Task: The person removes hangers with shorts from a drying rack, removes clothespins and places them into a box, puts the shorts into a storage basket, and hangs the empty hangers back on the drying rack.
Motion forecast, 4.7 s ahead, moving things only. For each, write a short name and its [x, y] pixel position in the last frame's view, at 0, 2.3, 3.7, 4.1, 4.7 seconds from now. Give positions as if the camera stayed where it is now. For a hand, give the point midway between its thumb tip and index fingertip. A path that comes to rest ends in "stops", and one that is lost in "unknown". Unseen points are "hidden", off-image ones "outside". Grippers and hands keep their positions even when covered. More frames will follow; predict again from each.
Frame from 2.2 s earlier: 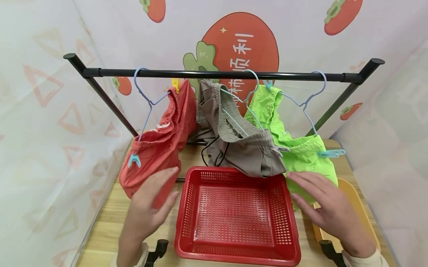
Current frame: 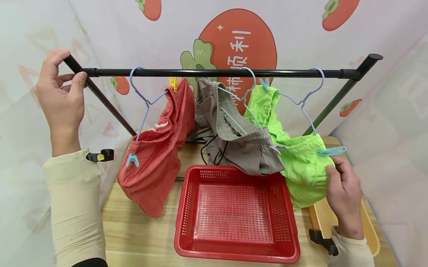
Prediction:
neon green shorts: [297, 154] hidden hidden [305, 209] [263, 199]
light blue wire hanger: [300, 105] hidden hidden [349, 161] [291, 153]
turquoise clothespin: [332, 151] hidden hidden [416, 181] [352, 167]
turquoise clothespin: [265, 84] hidden hidden [250, 158] [208, 155]
left hand: [74, 60] [73, 61] [72, 61] [74, 61] [60, 65]

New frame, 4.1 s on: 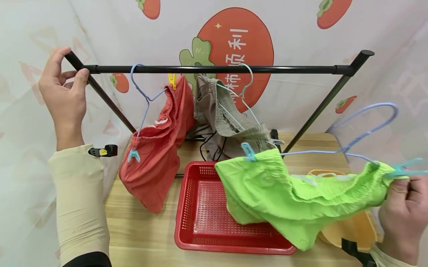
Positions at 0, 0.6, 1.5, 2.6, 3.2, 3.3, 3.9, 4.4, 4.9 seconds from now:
neon green shorts: [301, 200] [261, 192] [248, 198] [232, 201] [234, 202] stops
light blue wire hanger: [343, 154] [287, 147] [263, 159] [238, 170] [240, 172] [240, 173] [241, 181] [243, 180] [246, 181]
turquoise clothespin: [405, 171] [345, 159] [319, 165] [287, 181] [286, 184] [287, 184] [311, 181] [338, 190] [314, 200]
turquoise clothespin: [248, 153] [207, 150] [195, 166] [176, 170] [183, 173] [183, 174] [185, 178] [187, 178] [191, 177]
left hand: [76, 59] [63, 63] [183, 177] [162, 180] [171, 182] [171, 182] [172, 185] [174, 185] [177, 184]
right hand: [398, 172] [343, 166] [321, 173] [293, 180] [296, 182] [297, 182] [323, 182] [349, 191] [316, 184]

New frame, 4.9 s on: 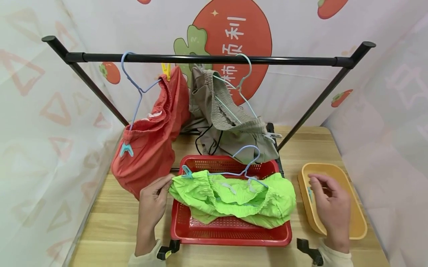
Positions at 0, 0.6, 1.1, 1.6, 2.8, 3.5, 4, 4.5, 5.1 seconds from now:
light blue wire hanger: [243, 176] [243, 174] [244, 180] [244, 181] [240, 179] [239, 180] [239, 179] [238, 172] [227, 179]
turquoise clothespin: [187, 172] [187, 173] [187, 178] [187, 181] [285, 182] [326, 201] [336, 211] stops
right hand: [312, 179] [210, 186] [185, 176] [181, 180] [292, 182] [329, 188] [286, 197] [286, 189] [282, 190]

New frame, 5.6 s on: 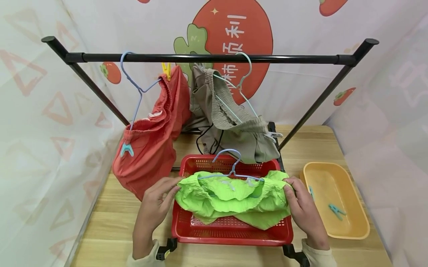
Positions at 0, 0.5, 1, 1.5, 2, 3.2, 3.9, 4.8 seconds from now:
light blue wire hanger: [231, 177] [250, 175] [255, 175] [260, 173] [265, 170] [244, 179] [235, 181] [215, 179]
left hand: [180, 185] [175, 185] [172, 186] [172, 189] [171, 189] [183, 192] [177, 188] [156, 187]
right hand: [284, 187] [298, 187] [304, 188] [307, 187] [306, 186] [297, 189] [288, 188] [293, 186]

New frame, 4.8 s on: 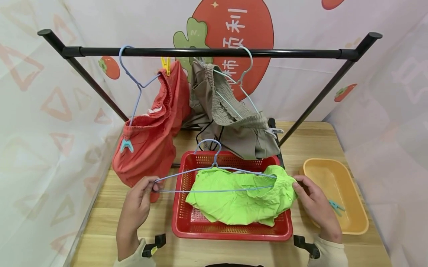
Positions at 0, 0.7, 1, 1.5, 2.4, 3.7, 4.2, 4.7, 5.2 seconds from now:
light blue wire hanger: [215, 175] [223, 174] [229, 175] [236, 179] [273, 176] [371, 173] [361, 177] [363, 177] [330, 133]
left hand: [156, 184] [165, 185] [171, 184] [180, 186] [184, 186] [182, 187] stops
right hand: [293, 182] [287, 186] [300, 181] [292, 185] [326, 190] [386, 214] [388, 223] [389, 218] [360, 181]

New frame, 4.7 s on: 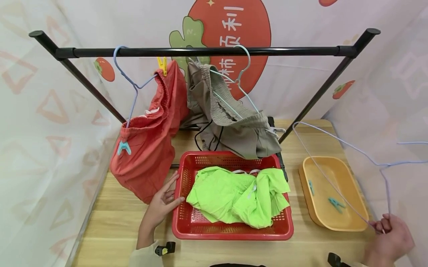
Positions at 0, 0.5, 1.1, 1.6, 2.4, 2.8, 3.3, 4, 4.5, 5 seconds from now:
light blue wire hanger: [363, 174] [329, 130] [307, 92] [290, 98] [293, 100] stops
right hand: [389, 215] [360, 178] [339, 143] [327, 150] [276, 185] [261, 196] [250, 207] [282, 150] [274, 146] [280, 142]

